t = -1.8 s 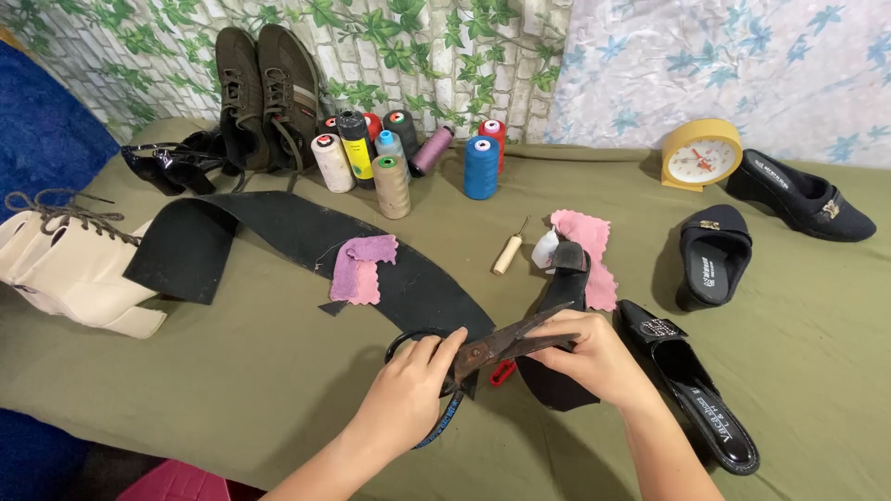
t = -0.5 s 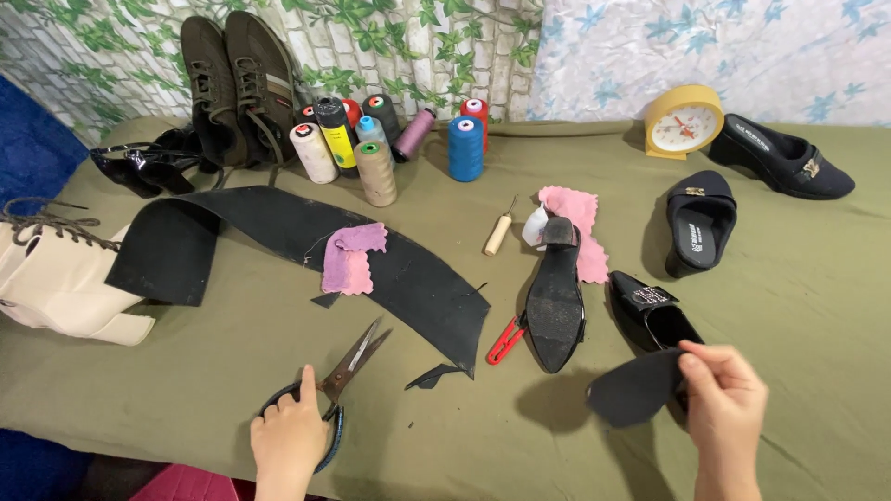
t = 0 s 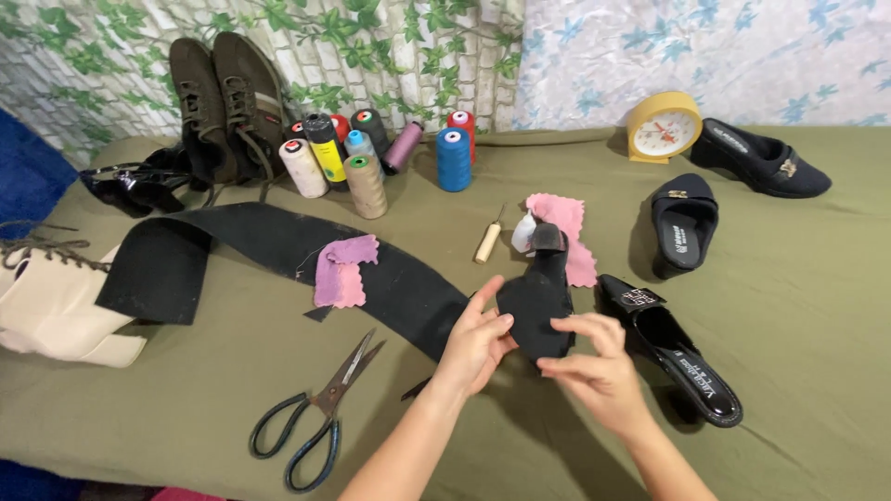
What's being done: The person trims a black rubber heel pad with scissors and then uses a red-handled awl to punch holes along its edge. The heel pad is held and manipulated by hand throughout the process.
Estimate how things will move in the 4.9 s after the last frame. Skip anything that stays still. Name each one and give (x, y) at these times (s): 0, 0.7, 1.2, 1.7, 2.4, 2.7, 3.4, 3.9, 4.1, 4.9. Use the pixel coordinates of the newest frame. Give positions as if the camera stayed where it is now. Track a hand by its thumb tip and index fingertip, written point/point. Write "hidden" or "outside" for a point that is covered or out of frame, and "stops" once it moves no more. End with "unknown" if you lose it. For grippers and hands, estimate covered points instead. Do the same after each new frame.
black rubber heel pad: (535, 317) (549, 331) (557, 328) (573, 329) (560, 325) (560, 321) (569, 322) (560, 325) (565, 330) (565, 320)
glossy black block-heel mule: (547, 271) (555, 272) (556, 273) (562, 258) (546, 257) (542, 260) (562, 307) (584, 308) (583, 311) (556, 337)
left hand: (511, 315)/(501, 278) (528, 324)/(518, 293) (540, 329)/(523, 296) (553, 340)/(537, 288) (534, 327)/(528, 280) (538, 336)/(525, 281) (584, 371)/(527, 282) (586, 374)/(518, 286) (591, 383)/(524, 285) (566, 396)/(507, 287)
right hand: (545, 369)/(540, 365) (585, 322)/(588, 299) (563, 315)/(577, 284) (589, 320)/(587, 273) (564, 327)/(567, 273) (559, 326)/(563, 263) (623, 258)/(518, 271) (605, 330)/(559, 274) (612, 341)/(576, 297) (616, 295)/(584, 273)

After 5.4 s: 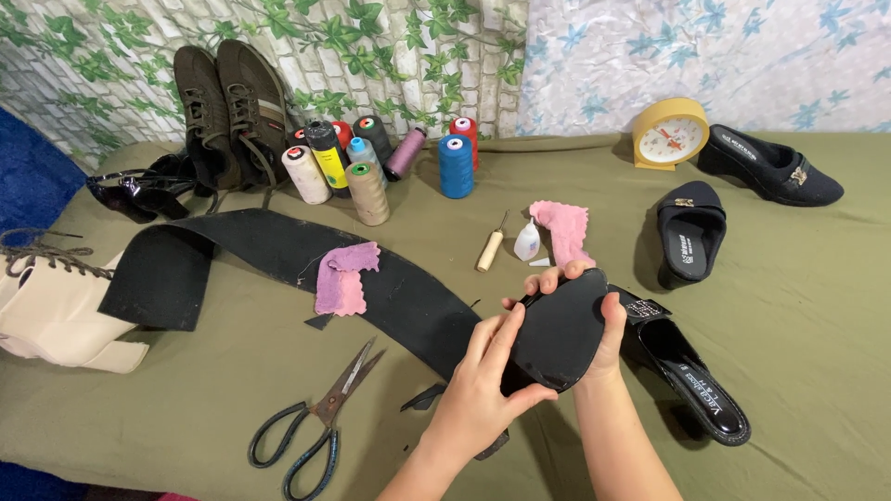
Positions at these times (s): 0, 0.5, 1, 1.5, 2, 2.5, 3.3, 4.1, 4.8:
large black-handled scissors: (326, 408) (326, 408) (326, 408) (326, 408) (326, 408) (326, 408) (326, 408) (324, 409) (303, 426)
black rubber heel pad: (560, 331) (561, 334) (562, 345) (569, 337) (554, 327) (517, 329) (560, 319) (589, 336) (531, 335)
glossy black block-heel mule: (522, 373) (537, 364) hidden (544, 369) (557, 362) (508, 349) (557, 367) (527, 366) (527, 366)
left hand: (552, 390)/(519, 307) (549, 388)/(524, 311) (521, 375)/(514, 328) (535, 371)/(506, 323) (520, 352)/(512, 309) (490, 363)/(472, 336) (546, 349)/(535, 316) (307, 440)/(307, 409) (297, 480)/(277, 427)
right hand: (611, 298)/(570, 282) (607, 318)/(572, 291) (604, 336)/(570, 277) (613, 314)/(578, 262) (590, 299)/(570, 273) (546, 312)/(530, 276) (568, 296)/(578, 272) (611, 303)/(614, 294) (558, 316)/(552, 303)

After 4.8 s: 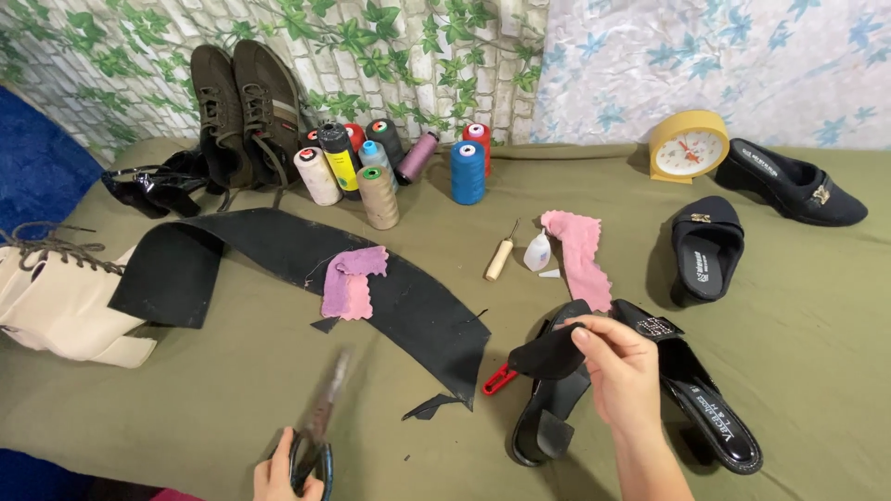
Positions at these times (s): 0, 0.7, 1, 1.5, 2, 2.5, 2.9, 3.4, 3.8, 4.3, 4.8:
large black-handled scissors: (312, 431) (483, 385) (486, 383) (488, 376) (487, 372) (482, 367) (482, 365) (478, 361) (400, 358) (332, 402) (343, 400)
black rubber heel pad: (548, 354) (572, 341) (553, 353) (564, 352) (564, 341) (549, 346) (547, 347) (542, 348) (603, 344) (644, 336) (682, 426)
left hand: (304, 486)/(286, 431) (467, 414)/(467, 336) (470, 415)/(464, 336) (443, 398)/(469, 334) (436, 402)/(471, 331) (443, 397)/(465, 322) (445, 392)/(465, 323) (433, 388)/(463, 325) (398, 387)/(391, 334) (329, 430)/(312, 380) (376, 427)/(359, 373)
right hand: (577, 335)/(572, 321) (545, 358)/(536, 357) (544, 355)/(537, 361) (544, 350)/(538, 355) (550, 345)/(543, 354) (535, 341)/(525, 349) (538, 346)/(527, 347) (538, 341)/(526, 341) (634, 296)/(631, 297) (699, 317)/(688, 311) (729, 391)/(712, 385)

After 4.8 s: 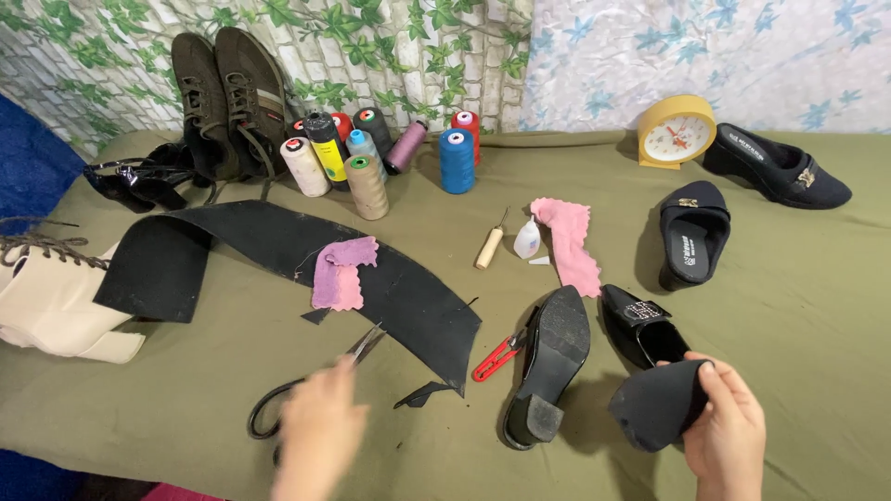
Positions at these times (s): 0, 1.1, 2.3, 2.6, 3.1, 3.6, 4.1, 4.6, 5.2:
black rubber heel pad: (660, 404) (592, 447) (506, 371) (507, 371) (514, 379) (512, 376) (508, 375) (498, 369) (523, 363)
glossy black block-heel mule: (548, 366) (670, 231) (621, 250) stops
wooden-handled awl: (490, 246) (490, 246) (363, 304) (447, 315) (485, 331) (468, 376) (443, 382) (429, 360) (467, 355)
left hand: (362, 412)/(344, 360) (665, 285)/(647, 248) (330, 292)/(348, 295) (467, 305)/(459, 321) (516, 315)/(508, 343) (495, 353)/(491, 387) (448, 366)/(445, 388) (459, 346)/(454, 335) (502, 350)/(493, 351)
right hand: (705, 368)/(688, 363) (621, 419)/(603, 418) (498, 340)/(501, 315) (515, 378)/(522, 331) (528, 369)/(519, 338) (529, 369)/(521, 337) (500, 366)/(532, 328) (495, 358)/(517, 329) (526, 339)/(531, 301)

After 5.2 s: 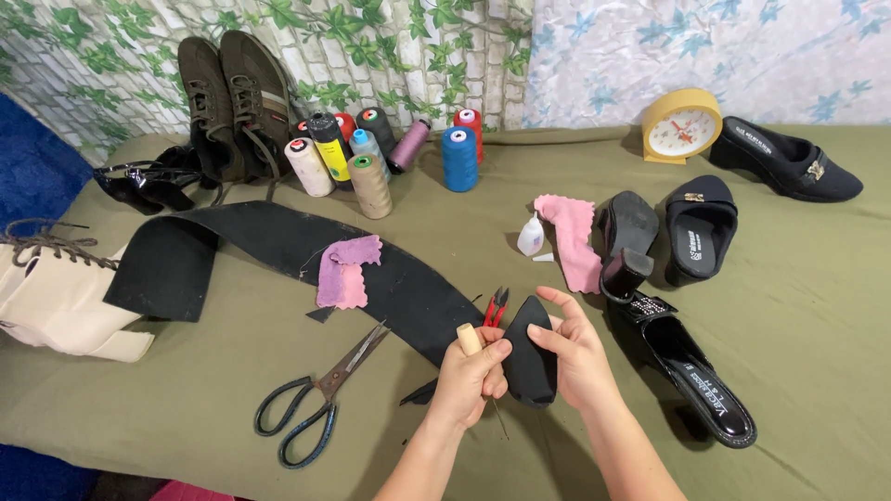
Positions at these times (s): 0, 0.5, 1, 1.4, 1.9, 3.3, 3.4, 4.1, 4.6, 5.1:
black rubber heel pad: (529, 354) (519, 362) (521, 360) (526, 364) (522, 361) (523, 368) (522, 367) (511, 359) (514, 359) (531, 356)
wooden-handled awl: (473, 348) (434, 349) (492, 307) (518, 300) (492, 303) (480, 360) (473, 356) (460, 368) (474, 376) (485, 371)
left hand: (508, 342)/(499, 342) (440, 318)/(449, 313) (495, 284)/(503, 315) (523, 281)/(528, 308) (489, 282)/(505, 309) (475, 343)/(493, 373) (462, 335)/(481, 361) (488, 363)/(487, 346) (500, 371)/(469, 389) (517, 374)/(489, 384)
right hand: (532, 329)/(536, 293) (529, 339)/(534, 328) (524, 379)/(537, 318) (525, 380)/(533, 324) (523, 381)/(546, 319) (526, 373)/(535, 328) (521, 372)/(535, 327) (514, 339)/(539, 305) (515, 339)/(534, 315) (537, 320)/(546, 325)

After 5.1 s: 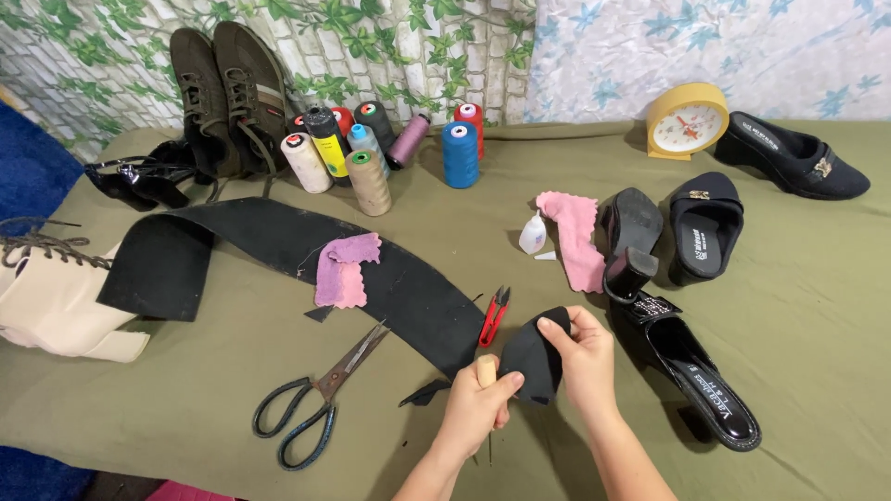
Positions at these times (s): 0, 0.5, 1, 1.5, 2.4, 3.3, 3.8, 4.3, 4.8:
wooden-handled awl: (486, 373) (491, 370) (480, 370) (473, 372) (477, 319) (509, 314) (494, 345) (481, 379) (464, 388)
left hand: (519, 376)/(490, 386) (520, 372)/(492, 384) (511, 364)/(487, 378) (502, 363)/(498, 352) (471, 303)/(484, 326) (520, 301)/(518, 333) (504, 331)/(504, 365) (491, 366)/(494, 394) (469, 376)/(477, 402)
right hand: (540, 321)/(548, 327) (531, 333)/(544, 293) (558, 308)/(543, 302) (549, 316)/(540, 298) (534, 362)/(541, 339) (526, 371)/(536, 339) stops

